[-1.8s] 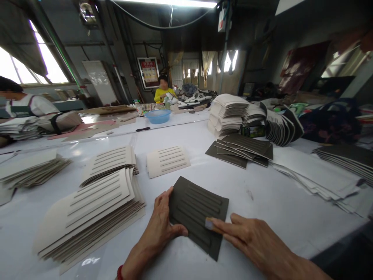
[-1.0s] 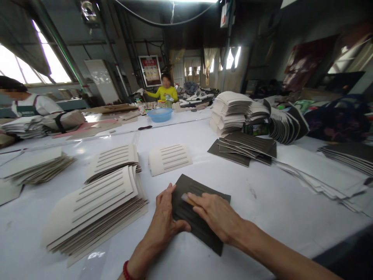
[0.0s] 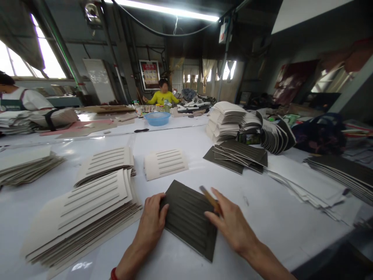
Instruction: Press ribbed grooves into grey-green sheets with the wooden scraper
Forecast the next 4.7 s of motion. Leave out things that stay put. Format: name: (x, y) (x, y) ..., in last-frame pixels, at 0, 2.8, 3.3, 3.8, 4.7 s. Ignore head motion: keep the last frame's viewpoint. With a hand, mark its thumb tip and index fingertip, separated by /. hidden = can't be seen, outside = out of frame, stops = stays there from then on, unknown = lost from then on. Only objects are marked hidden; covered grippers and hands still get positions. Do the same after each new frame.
wooden scraper: (211, 200) hidden hidden (238, 203) (222, 216)
grey-green sheet: (189, 217) (248, 149) stops
grey-green sheet: (344, 168) hidden hidden (218, 221) (200, 224)

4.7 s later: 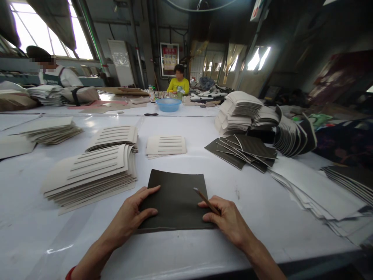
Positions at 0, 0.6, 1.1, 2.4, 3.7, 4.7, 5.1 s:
wooden scraper: (206, 201) (206, 202) (205, 203) (203, 210) (169, 245) (169, 247) (168, 253)
left hand: (156, 207)/(160, 186) (156, 208)/(158, 184) (157, 208)/(158, 183) (153, 217)/(159, 190) (149, 216)/(142, 213) (153, 212)/(147, 212) (153, 215)/(146, 204)
right hand: (206, 216)/(198, 208) (206, 216)/(197, 203) (206, 216)/(196, 204) (204, 216)/(194, 208) (185, 231)/(171, 219) (185, 233)/(172, 221) (185, 234)/(169, 223)

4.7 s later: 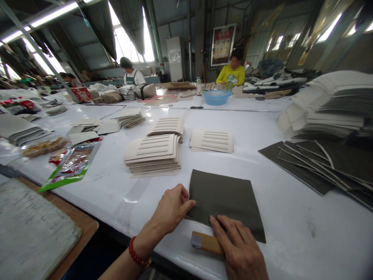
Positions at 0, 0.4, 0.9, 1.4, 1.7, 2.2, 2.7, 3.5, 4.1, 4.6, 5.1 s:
wooden scraper: (207, 243) (206, 249) (205, 249) (206, 249) (207, 251) (207, 250) (188, 251) (186, 201) (195, 166) (198, 162) (198, 164)
grey-green sheet: (223, 201) (222, 201) (221, 200) (220, 201) (219, 201) (218, 202) (218, 202) (209, 195) (206, 201) (208, 199) (213, 199)
left hand: (194, 202)/(189, 201) (195, 205)/(189, 193) (190, 210)/(188, 197) (188, 207)/(188, 194) (186, 205)/(186, 194) (186, 207)/(186, 196) (186, 207)/(185, 193) (185, 238)/(191, 234) (194, 227)/(194, 217) (195, 216)/(194, 217) (193, 218)/(196, 219)
right hand: (225, 238)/(212, 219) (225, 239)/(208, 220) (222, 238)/(206, 220) (225, 237)/(205, 219) (224, 240)/(208, 219) (223, 240)/(207, 220) (206, 233)/(193, 216) (187, 197)/(182, 205) (192, 167)/(194, 171) (196, 167)/(199, 169) (199, 169)/(201, 172)

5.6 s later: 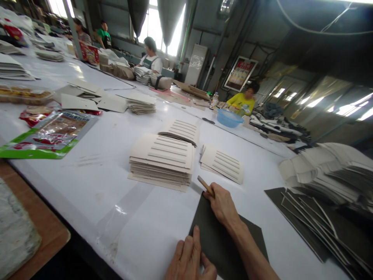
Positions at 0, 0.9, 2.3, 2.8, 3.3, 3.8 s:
wooden scraper: (206, 186) outside hidden hidden hidden outside
grey-green sheet: (226, 236) (235, 243) (238, 249) (230, 242) (225, 240) (237, 242)
right hand: (207, 193)/(211, 196) outside outside unknown

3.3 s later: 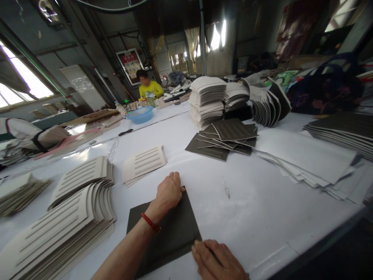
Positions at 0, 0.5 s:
left hand: (182, 187)/(181, 185) (202, 241)/(188, 203)

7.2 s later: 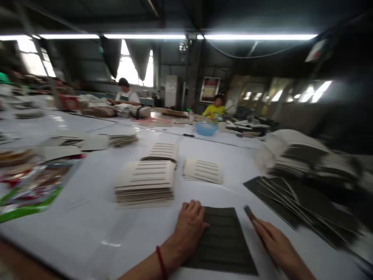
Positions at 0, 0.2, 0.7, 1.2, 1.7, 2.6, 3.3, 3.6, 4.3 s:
wooden scraper: (252, 218) (253, 216) (249, 241) (249, 221) (250, 204) (255, 253) (263, 225) (256, 212) (244, 191)
grey-green sheet: (219, 237) (220, 237) (216, 237) (215, 236) (218, 237) (217, 235) (228, 247) stops
left hand: (213, 224)/(211, 216) (225, 237)/(228, 219) (225, 237)/(230, 220) (224, 235)/(231, 221) (225, 244)/(240, 241) (228, 252)/(241, 248) (226, 268)/outside (227, 267)/outside (226, 266)/(242, 268)
right hand: (258, 219)/(253, 226) (249, 217)/(247, 218) (260, 254)/(249, 231) unknown

